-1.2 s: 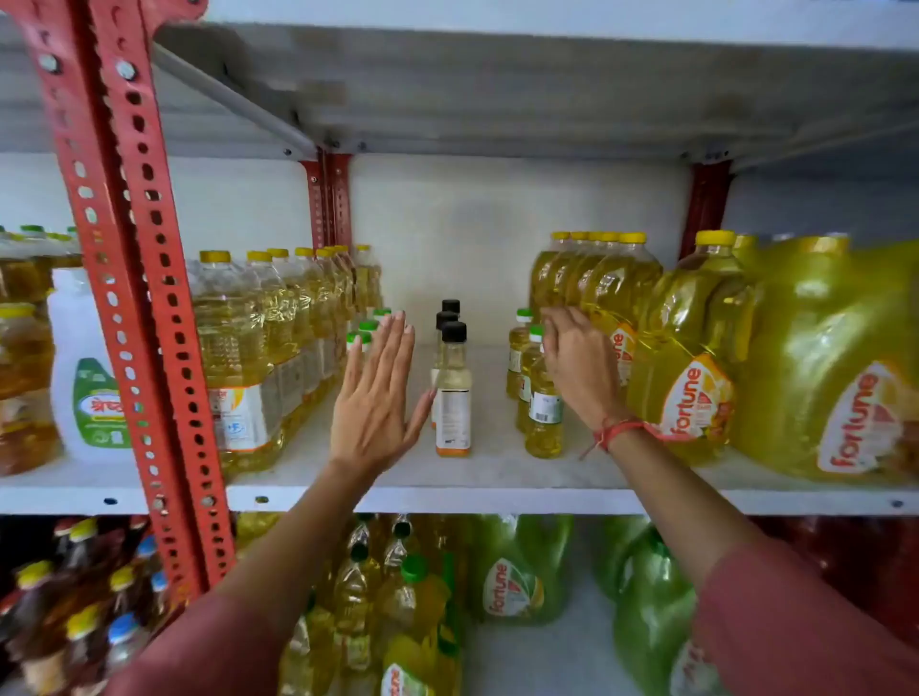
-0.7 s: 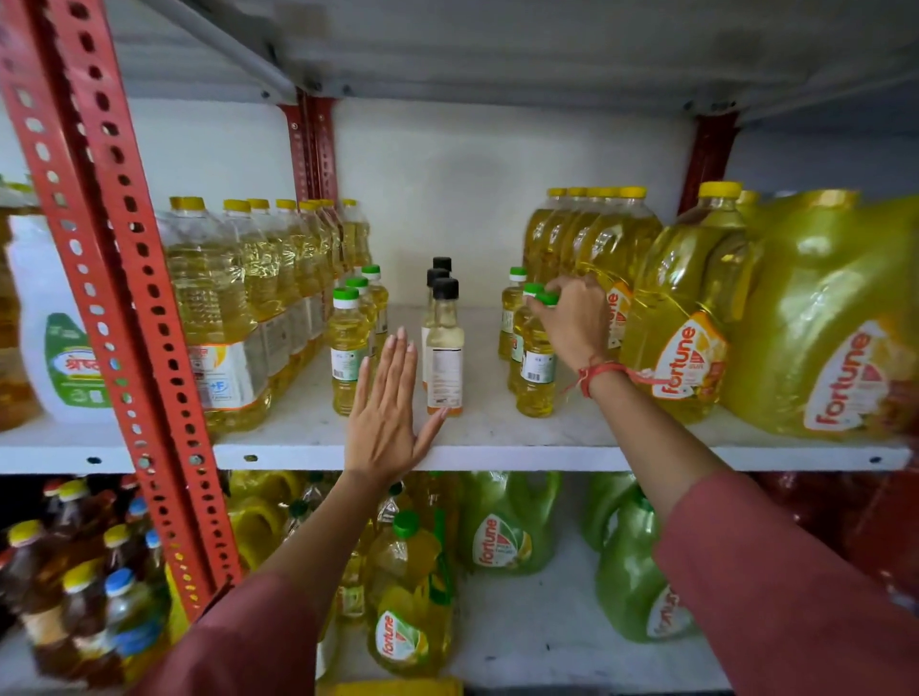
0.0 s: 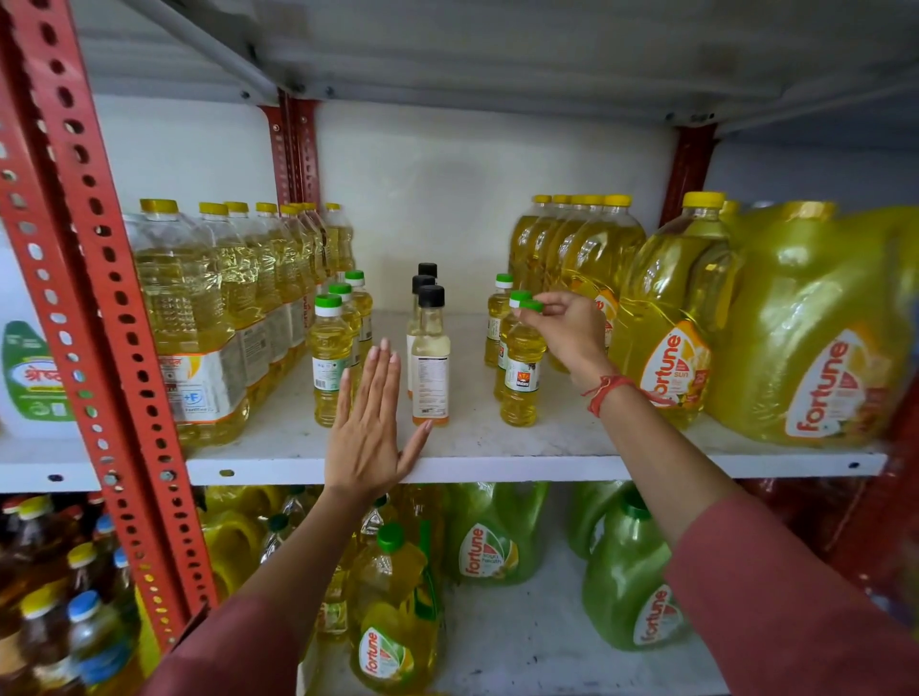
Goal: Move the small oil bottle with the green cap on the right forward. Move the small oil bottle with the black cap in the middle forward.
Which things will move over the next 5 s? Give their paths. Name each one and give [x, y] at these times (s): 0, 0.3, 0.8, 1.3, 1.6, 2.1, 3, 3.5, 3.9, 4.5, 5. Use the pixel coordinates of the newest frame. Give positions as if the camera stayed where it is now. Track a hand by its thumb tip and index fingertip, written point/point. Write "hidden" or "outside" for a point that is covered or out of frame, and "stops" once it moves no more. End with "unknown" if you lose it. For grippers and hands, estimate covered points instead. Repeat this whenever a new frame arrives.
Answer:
small green-capped oil bottle: [523, 367] [523, 367] [540, 385] [543, 387] [545, 388] [543, 375] stops
small black-capped oil bottle: [429, 360] [429, 360] [429, 360] [429, 360] [429, 360] [426, 361] [421, 360] [422, 368] [423, 379] stops
left hand: [428, 410]/[388, 353] [427, 411]/[387, 354] [430, 411]/[390, 356] [431, 413]/[392, 357] [428, 415]/[388, 356] [371, 426]/[330, 356] [371, 427]/[334, 358] [386, 452]/[333, 361] [386, 453]/[335, 360] [384, 454]/[331, 357] [301, 428]/[246, 348]
right hand: [514, 312]/[534, 299] [517, 311]/[540, 299] [536, 325]/[558, 310] [538, 326]/[562, 310] [537, 324]/[564, 309] [415, 299]/[437, 282] [408, 308]/[428, 297] [412, 312]/[419, 303] [409, 321]/[422, 304] [403, 309]/[446, 292] [294, 296]/[320, 276]

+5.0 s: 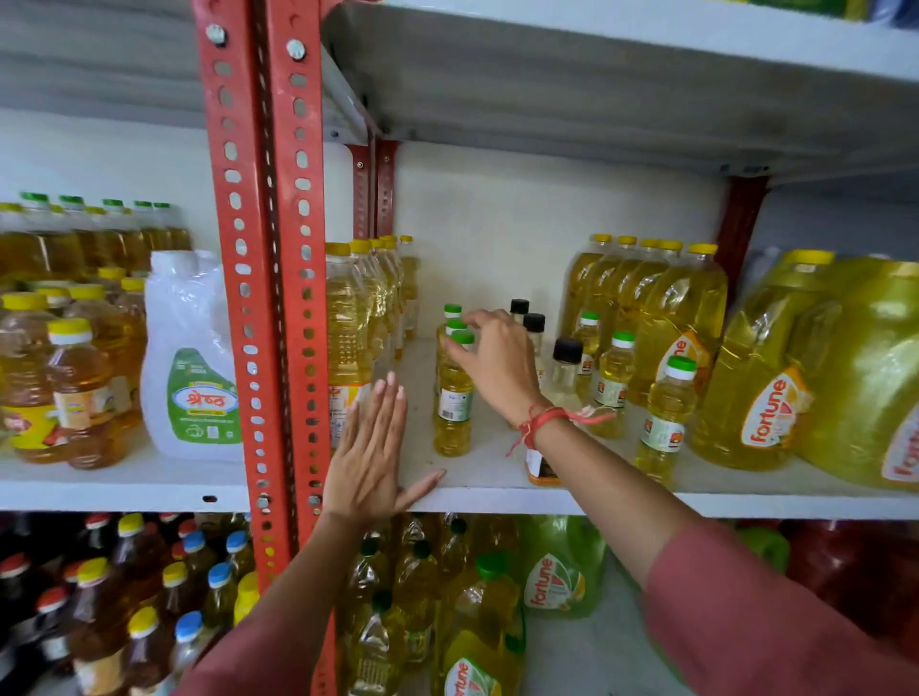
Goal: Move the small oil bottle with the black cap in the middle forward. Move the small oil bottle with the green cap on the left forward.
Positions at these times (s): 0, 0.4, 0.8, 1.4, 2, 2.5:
small green-capped oil bottle: [455, 396] [456, 397] [455, 397] [455, 409] stops
right hand: [446, 334]/[462, 315] [447, 337]/[458, 326] [443, 343]/[461, 335] [443, 354]/[459, 337] [448, 360]/[461, 339] [447, 361]/[460, 337]

